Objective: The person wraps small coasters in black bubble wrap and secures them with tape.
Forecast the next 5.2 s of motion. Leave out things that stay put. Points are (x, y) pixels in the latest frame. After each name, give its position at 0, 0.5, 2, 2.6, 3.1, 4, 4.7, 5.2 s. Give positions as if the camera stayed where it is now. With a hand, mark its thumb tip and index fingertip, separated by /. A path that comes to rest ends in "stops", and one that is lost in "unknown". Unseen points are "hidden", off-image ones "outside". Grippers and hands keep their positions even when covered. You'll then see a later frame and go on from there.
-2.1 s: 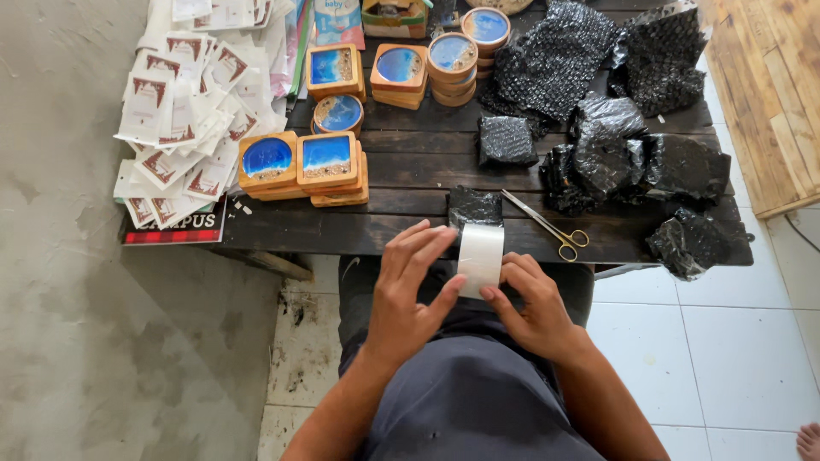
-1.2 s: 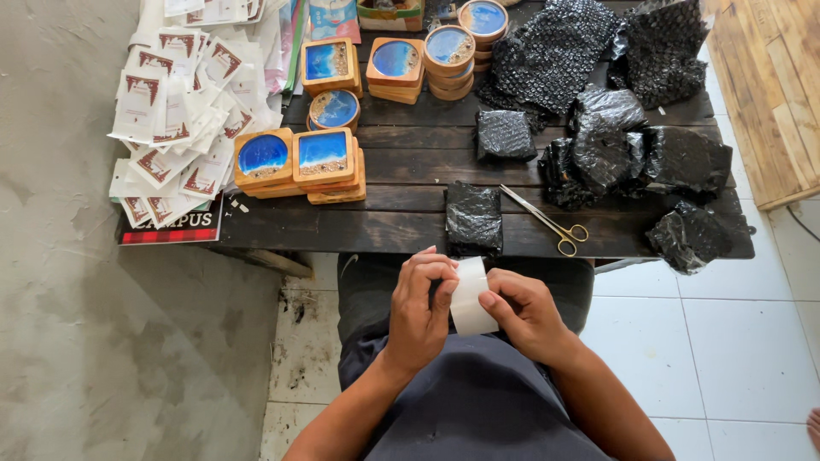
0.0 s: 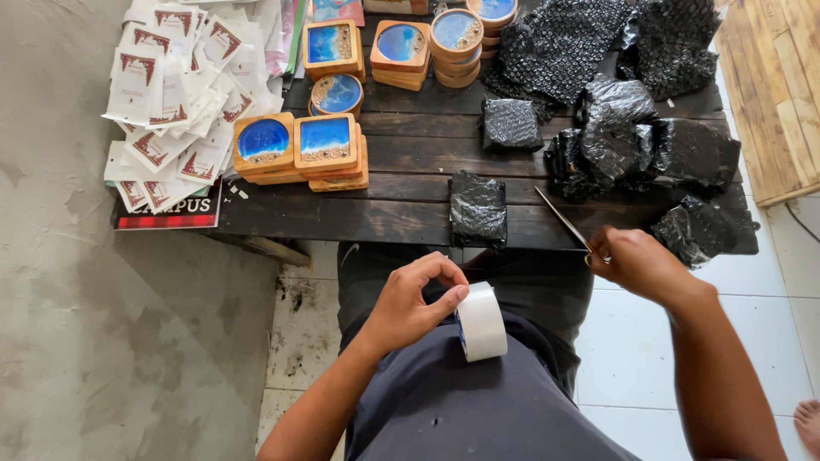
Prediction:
roll of clear tape: (480, 321) (480, 326) (479, 332) (418, 238) (391, 177) stops
gold-handled scissors: (573, 230) (587, 275) (574, 238) (565, 217) (547, 205) (561, 215) stops
coaster wrapped in black bubble wrap: (478, 209) (478, 209) (478, 209) (478, 209) (478, 209) (477, 245) (469, 290) (472, 333)
small strip of clear tape: hidden hidden hidden (409, 164) (420, 159) (400, 183) (421, 213) (433, 243)
left hand: (463, 288)/(462, 289) (468, 292)/(464, 294) (476, 305)/(455, 243) (427, 228)/(406, 182) (424, 192)/(417, 168) (471, 253)/(403, 201) (467, 276)/(415, 223) (474, 317)/(431, 255)
right hand: (595, 259)/(600, 258) (610, 318)/(618, 287) (596, 267)/(602, 252) (584, 250)/(591, 248) (520, 220)/(522, 213) (492, 254)/(518, 231) (487, 278)/(483, 276) (488, 326)/(490, 319)

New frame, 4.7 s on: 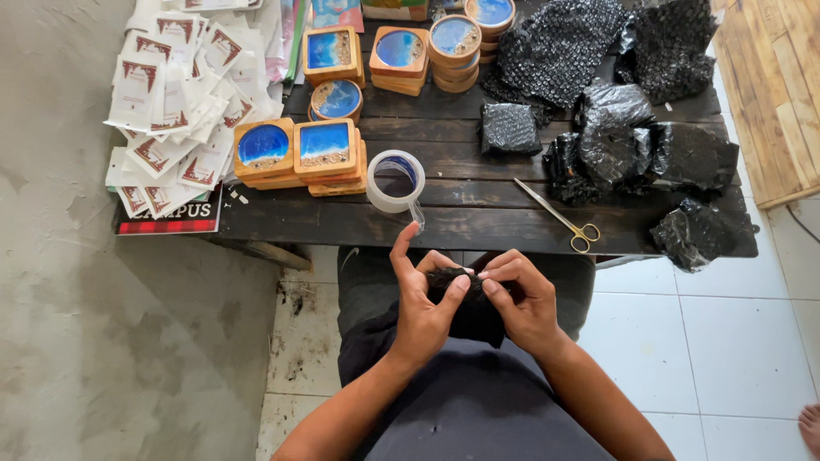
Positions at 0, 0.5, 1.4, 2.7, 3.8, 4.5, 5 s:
coaster wrapped in black bubble wrap: (464, 292) (470, 335) (483, 348) (475, 330) (480, 359) (469, 302) (484, 210)
small strip of clear tape: (418, 215) (429, 245) (464, 267) (480, 311) hidden hidden hidden
left hand: (464, 278)/(412, 226) (471, 319)/(428, 257) (482, 328)/(455, 282) (478, 317)/(434, 248) (507, 373)/(469, 298) (467, 287)/(423, 228) (454, 197)/(451, 184)
right hand: (484, 280)/(480, 278) (485, 328)/(487, 321) (492, 270)/(479, 256) (485, 322)/(497, 320) (504, 337)/(503, 333) (484, 310)/(495, 259) (495, 218)/(513, 182)

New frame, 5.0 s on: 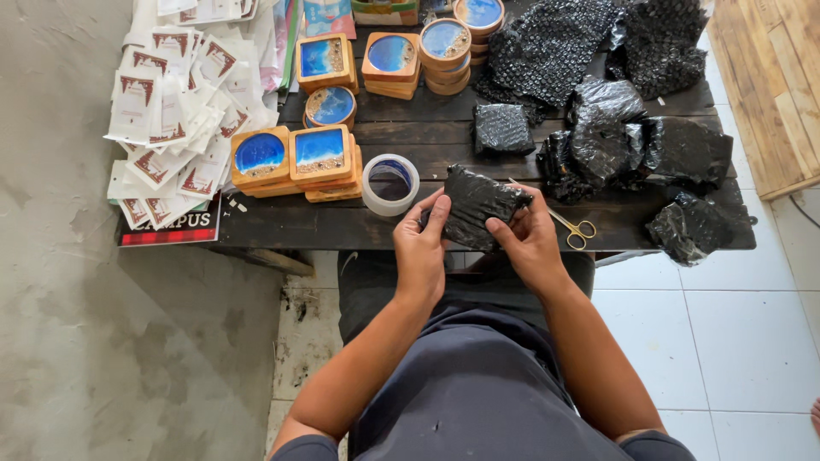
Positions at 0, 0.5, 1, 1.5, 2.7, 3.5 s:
coaster wrapped in black bubble wrap: (478, 209) (464, 192) (468, 188) (497, 130) (518, 120) (518, 120)
left hand: (449, 197)/(445, 184) (443, 202)/(444, 208) (455, 205)/(457, 209) (494, 138)/(486, 147) (266, 112)/(275, 119) (356, 108)/(343, 103)
right hand: (490, 216)/(507, 180) (496, 208)/(504, 171) (485, 218)/(509, 174) (504, 232)/(533, 196) (499, 237)/(498, 217) (523, 188)/(514, 184)

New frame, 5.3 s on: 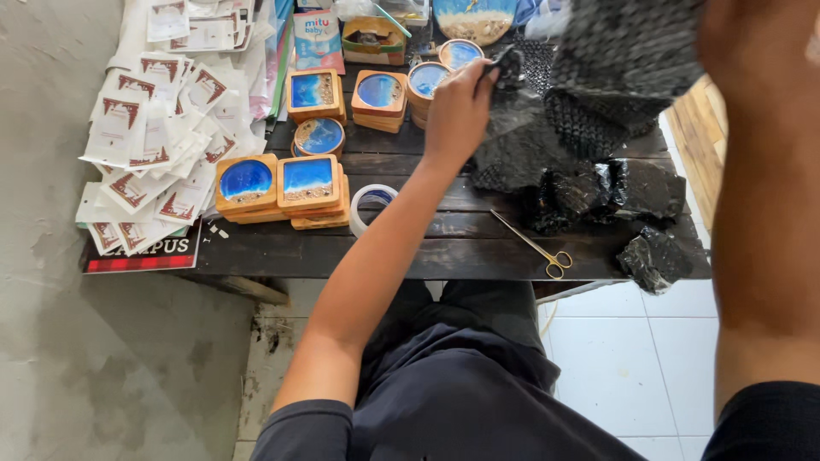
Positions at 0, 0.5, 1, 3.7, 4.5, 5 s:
roll of clear tape: (373, 210) (373, 210) (373, 210) (373, 210) (350, 225) (294, 262)
long black bubble wrap sheet: (628, 51) (609, 62) (594, 71) hidden (419, 271) (430, 225)
crumpled black bubble wrap piece: (515, 109) (451, 105) (323, 100) hidden (577, 134) (577, 134)
left hand: (492, 74)/(494, 79) (415, 54)/(425, 62) (248, 103)/(272, 81) (543, 60)/(544, 85) (366, 260)/(356, 248) (317, 284)/(306, 277)

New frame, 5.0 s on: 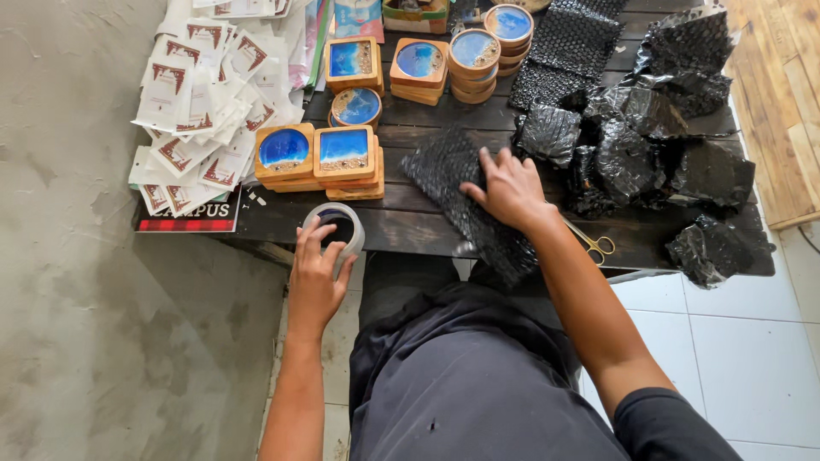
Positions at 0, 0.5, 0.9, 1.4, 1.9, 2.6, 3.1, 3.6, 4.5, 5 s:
roll of clear tape: (333, 232) (384, 219) (407, 198) (405, 202) stops
long black bubble wrap sheet: (469, 202) (482, 179) (477, 177) (482, 183) (482, 183) (482, 183) (482, 183) (480, 185) (473, 193) (474, 196)
round wooden coaster with blue resin: (474, 50) (474, 50) (474, 50) (482, 47) (514, 70) (513, 194) (503, 202) stops
left hand: (354, 255)/(344, 248) (394, 249)/(388, 238) (431, 224)/(428, 195) (503, 63)/(463, 13) (510, 101)/(490, 47) (483, 195)/(485, 174) (431, 230)/(438, 210) (449, 241)/(448, 224) (494, 260)/(489, 200) (491, 260)/(491, 227)
right hand: (464, 190)/(476, 151) (446, 187)/(453, 153) (470, 220)/(472, 180) (481, 230)/(479, 199) (484, 233)/(485, 204) (511, 256)/(504, 248) (521, 253)/(514, 245) (525, 244)/(519, 236) (497, 215)/(502, 209) (496, 214)/(502, 203)

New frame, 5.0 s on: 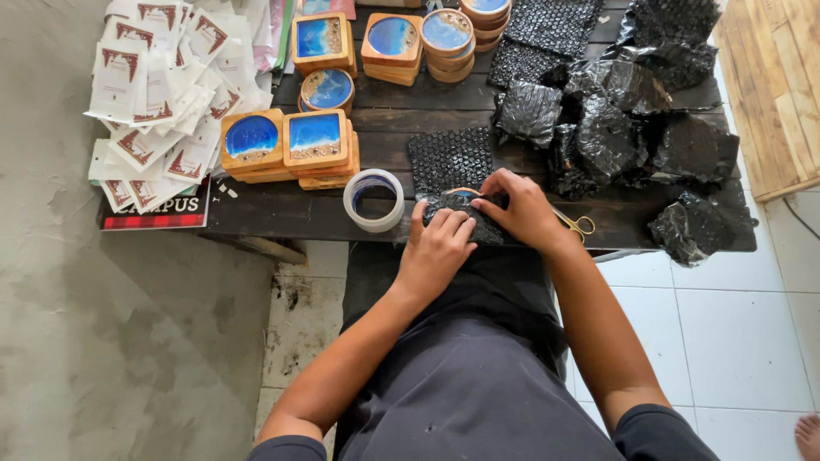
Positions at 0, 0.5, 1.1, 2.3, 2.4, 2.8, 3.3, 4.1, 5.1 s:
long black bubble wrap sheet: (456, 183) (454, 189) (455, 207) (457, 233) (454, 233) (455, 218) (459, 219) (461, 218) (456, 227)
left hand: (474, 250)/(472, 216) (467, 248)/(470, 224) (457, 250)/(462, 226) (452, 284)/(454, 281) (454, 283)/(455, 282) (453, 239)/(454, 232) (457, 221)/(446, 218) (450, 209)/(439, 212) (442, 265)/(429, 269)
right hand: (478, 202)/(484, 191) (457, 160)/(456, 129) (471, 195)/(470, 181) (468, 252)/(464, 250) (464, 256)/(461, 253) (482, 263)/(467, 231) (472, 226)/(479, 221) (470, 224)/(479, 216) (476, 234)/(480, 204)

